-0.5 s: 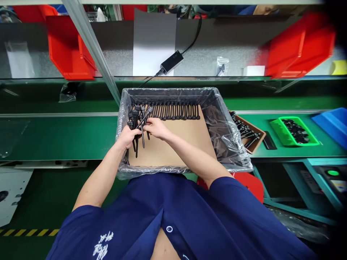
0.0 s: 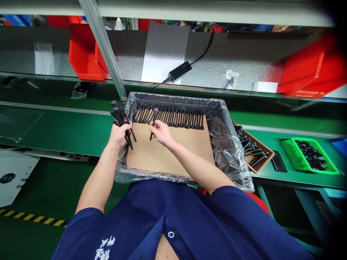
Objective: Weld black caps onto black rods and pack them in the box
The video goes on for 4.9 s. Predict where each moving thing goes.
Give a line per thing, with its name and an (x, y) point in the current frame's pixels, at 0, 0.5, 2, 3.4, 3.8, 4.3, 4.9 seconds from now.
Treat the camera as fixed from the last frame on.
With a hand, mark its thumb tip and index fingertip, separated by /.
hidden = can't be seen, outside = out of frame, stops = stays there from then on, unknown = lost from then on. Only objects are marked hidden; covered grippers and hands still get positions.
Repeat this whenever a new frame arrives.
bunch of black capped rods: (121, 123) (119, 125) (119, 125) (128, 126) (129, 126) (126, 126) (132, 126)
black capped rod: (153, 123) (130, 155) hidden hidden hidden hidden hidden
black capped rod: hidden hidden hidden (137, 142) (147, 144) (135, 156) hidden
left hand: (132, 126)/(131, 123) (129, 127)/(128, 126) (130, 127)/(127, 124) (137, 128)/(133, 127) (138, 126)/(135, 130) (135, 126)/(135, 127) (141, 129)/(139, 129)
right hand: (147, 131)/(147, 128) (127, 159)/(131, 153) (132, 160)/(133, 161) (135, 142)/(138, 146) (142, 140)/(143, 142) (137, 163)/(138, 165) (147, 133)/(149, 136)

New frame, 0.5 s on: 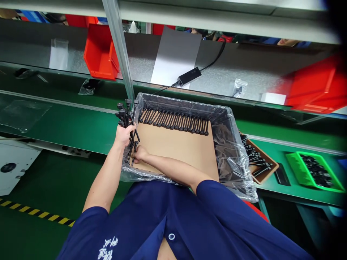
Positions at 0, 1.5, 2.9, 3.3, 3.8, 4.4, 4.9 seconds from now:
bunch of black capped rods: (127, 123) (127, 123) (135, 124) (136, 125) (133, 124) (139, 126) (139, 129)
black capped rod: hidden hidden (143, 142) (152, 145) (139, 156) hidden hidden
black capped rod: hidden hidden hidden hidden hidden (154, 135) (141, 155)
left hand: (136, 126)/(135, 125) (137, 126)/(134, 123) (144, 128)/(139, 127) (145, 126)/(141, 130) (142, 126)/(141, 127) (148, 129)/(145, 129) (148, 132)/(144, 132)
right hand: (131, 158)/(135, 152) (135, 159)/(136, 160) (140, 142)/(143, 145) (147, 140)/(147, 142) (140, 163)/(141, 165) (152, 133)/(154, 137) (138, 156)/(144, 154)

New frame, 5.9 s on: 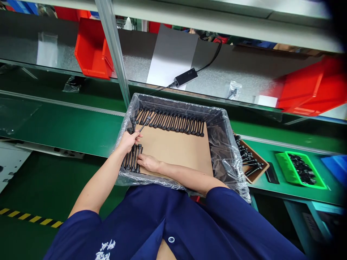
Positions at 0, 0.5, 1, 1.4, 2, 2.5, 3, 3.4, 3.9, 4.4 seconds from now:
bunch of black capped rods: (134, 129) (142, 137) (138, 133) (140, 135) (133, 131) (137, 136) hidden hidden hidden hidden
black capped rod: (144, 125) (152, 135) (143, 157) (143, 158) (143, 158) hidden hidden hidden hidden hidden
black capped rod: hidden hidden hidden (144, 138) (151, 152) (145, 159) (146, 160) (146, 160) hidden hidden
black capped rod: hidden hidden hidden hidden hidden (142, 131) (156, 142) (151, 155) (147, 159) (147, 159)
black capped rod: hidden hidden hidden hidden hidden hidden (138, 138) (140, 138) (143, 140) (156, 155)
left hand: (141, 132)/(140, 132) (151, 142)/(147, 140) (144, 137)/(142, 137) (148, 139)/(144, 137) (140, 132)/(138, 132) (145, 138)/(142, 136) (147, 139)/(144, 140) (144, 138)/(144, 138) (148, 141)/(146, 138) (143, 138)/(141, 130)
right hand: (139, 164)/(141, 166) (152, 130)/(153, 133) (139, 155)/(145, 152) (145, 143)/(148, 147) (150, 154)/(150, 155) (145, 165)/(145, 167) (150, 139)/(154, 142) (148, 155)/(151, 153) (149, 146)/(151, 150) (155, 156)/(154, 158)

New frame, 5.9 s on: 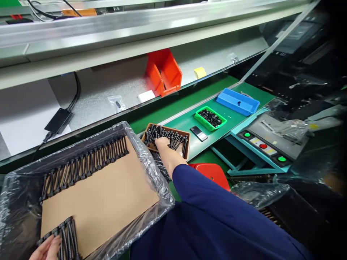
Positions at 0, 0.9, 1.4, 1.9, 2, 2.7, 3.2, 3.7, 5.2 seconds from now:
bunch of black capped rods: hidden (169, 136) (176, 131) (96, 192) (85, 197) (51, 223) (38, 225) outside (30, 226)
black capped rod: hidden hidden hidden hidden hidden (68, 212) (97, 179) (89, 226) (73, 243)
right hand: (156, 139)/(164, 138) (163, 140)/(169, 140) (170, 136)/(172, 134) (104, 200)/(101, 191) unknown

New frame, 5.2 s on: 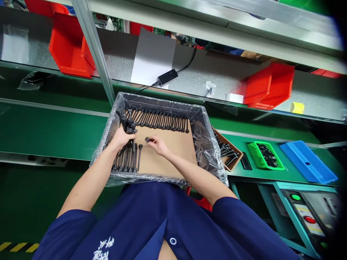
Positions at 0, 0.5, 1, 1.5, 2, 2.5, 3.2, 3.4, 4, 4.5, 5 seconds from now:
bunch of black capped rods: (127, 127) (128, 128) (136, 131) (135, 129) (138, 132) (134, 129) (135, 129) (140, 131) (138, 131) (141, 136) (135, 132)
black capped rod: (149, 140) (140, 159) hidden hidden hidden hidden hidden hidden hidden hidden hidden
black capped rod: hidden hidden (146, 140) (143, 157) (144, 159) (144, 159) hidden hidden hidden hidden hidden
black capped rod: hidden hidden hidden hidden (135, 148) (150, 145) (144, 159) (145, 159) (145, 159) hidden hidden
black capped rod: hidden hidden hidden hidden hidden hidden hidden hidden (144, 133) (149, 137) (152, 158)
left hand: (137, 137)/(136, 132) (136, 137)/(134, 133) (145, 141)/(143, 138) (145, 138)/(140, 139) (146, 139)/(143, 137) (145, 135)/(140, 137) (144, 137)/(139, 136) (147, 142)/(145, 139) (143, 142)/(138, 139) (148, 145)/(146, 143) (142, 139)/(138, 138)
right hand: (144, 142)/(145, 142) (140, 168)/(141, 170) (147, 134)/(148, 136) (138, 153)/(144, 154) (141, 143)/(141, 144) (148, 139)/(148, 137) (145, 165)/(145, 167) (148, 138)/(146, 140) (147, 154)/(150, 152) (147, 135)/(150, 139) (151, 161)/(154, 163)

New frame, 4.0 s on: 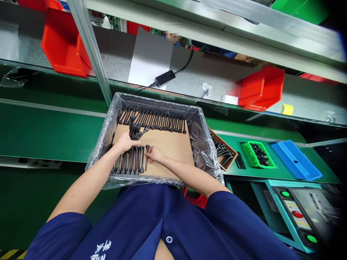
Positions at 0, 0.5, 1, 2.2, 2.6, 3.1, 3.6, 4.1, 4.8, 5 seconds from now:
black capped rod: (142, 134) (146, 139) (150, 159) (147, 160) hidden hidden hidden hidden hidden hidden
black capped rod: hidden hidden hidden hidden (144, 139) (156, 151) (152, 160) stops
left hand: (141, 143)/(136, 140) (146, 147)/(143, 144) (139, 140)/(136, 140) (141, 143)/(139, 142) (145, 143)/(141, 141) (143, 138)/(138, 136) (144, 139)/(138, 137) (145, 141)/(142, 139) stops
right hand: (145, 156)/(148, 153) (145, 137)/(148, 140) (149, 162)/(152, 164) (147, 151)/(152, 152) (148, 143)/(151, 147) (155, 152)/(155, 154) (151, 144)/(150, 142) (146, 141)/(144, 144) (157, 149)/(161, 149) (153, 151)/(156, 149)

